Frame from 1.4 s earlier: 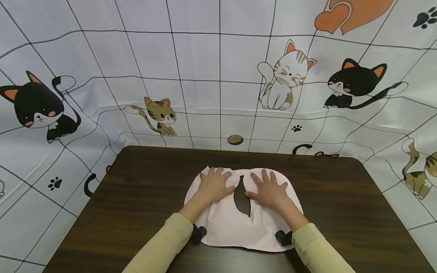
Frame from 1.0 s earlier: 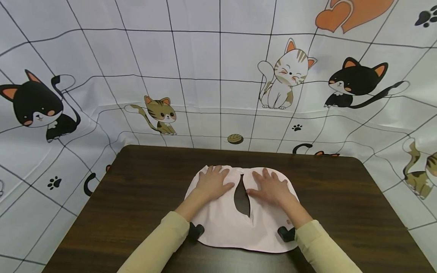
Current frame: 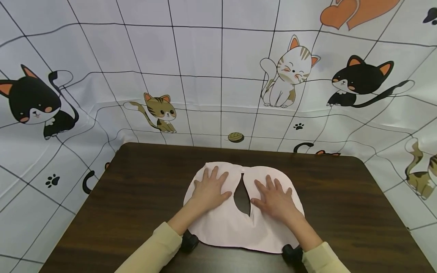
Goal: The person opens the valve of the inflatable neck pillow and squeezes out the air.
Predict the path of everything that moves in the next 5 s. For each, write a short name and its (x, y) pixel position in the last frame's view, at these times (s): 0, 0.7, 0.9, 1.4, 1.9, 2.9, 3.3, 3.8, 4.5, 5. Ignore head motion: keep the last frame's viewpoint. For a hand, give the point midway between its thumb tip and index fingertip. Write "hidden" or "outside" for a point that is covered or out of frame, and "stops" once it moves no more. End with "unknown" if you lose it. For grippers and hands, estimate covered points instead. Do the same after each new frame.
left hand: (227, 182) (227, 182) (227, 181) (224, 182) (225, 194) (225, 214) (225, 215) (225, 217) (229, 219) (225, 222)

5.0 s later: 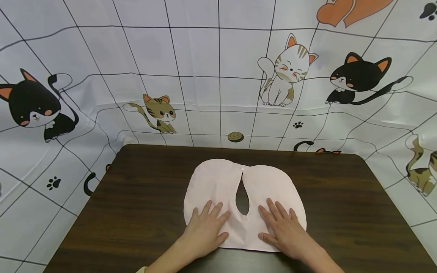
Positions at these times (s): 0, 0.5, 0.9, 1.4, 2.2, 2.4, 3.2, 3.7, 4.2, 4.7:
left hand: (226, 222) (224, 225) (221, 226) (220, 227) (235, 232) (235, 233) (234, 233) (230, 219) (229, 177) (230, 174)

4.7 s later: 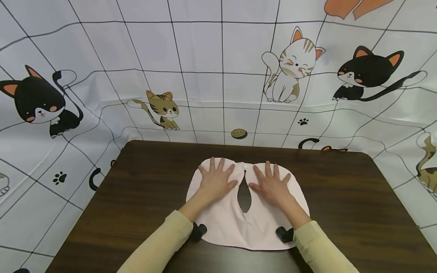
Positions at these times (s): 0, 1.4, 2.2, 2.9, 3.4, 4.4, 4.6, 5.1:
left hand: (233, 172) (230, 173) (226, 182) (227, 185) (234, 205) (232, 213) (232, 215) (234, 219)
right hand: (250, 175) (255, 175) (257, 190) (257, 193) (256, 197) (254, 206) stops

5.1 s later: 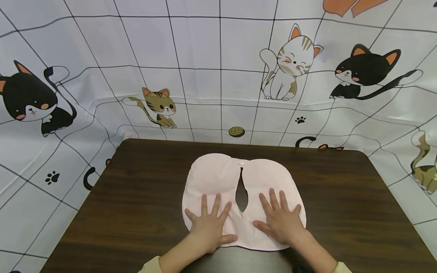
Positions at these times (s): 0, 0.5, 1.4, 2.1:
left hand: (232, 219) (231, 218) (185, 175) (188, 183)
right hand: (254, 207) (254, 206) (292, 187) (285, 186)

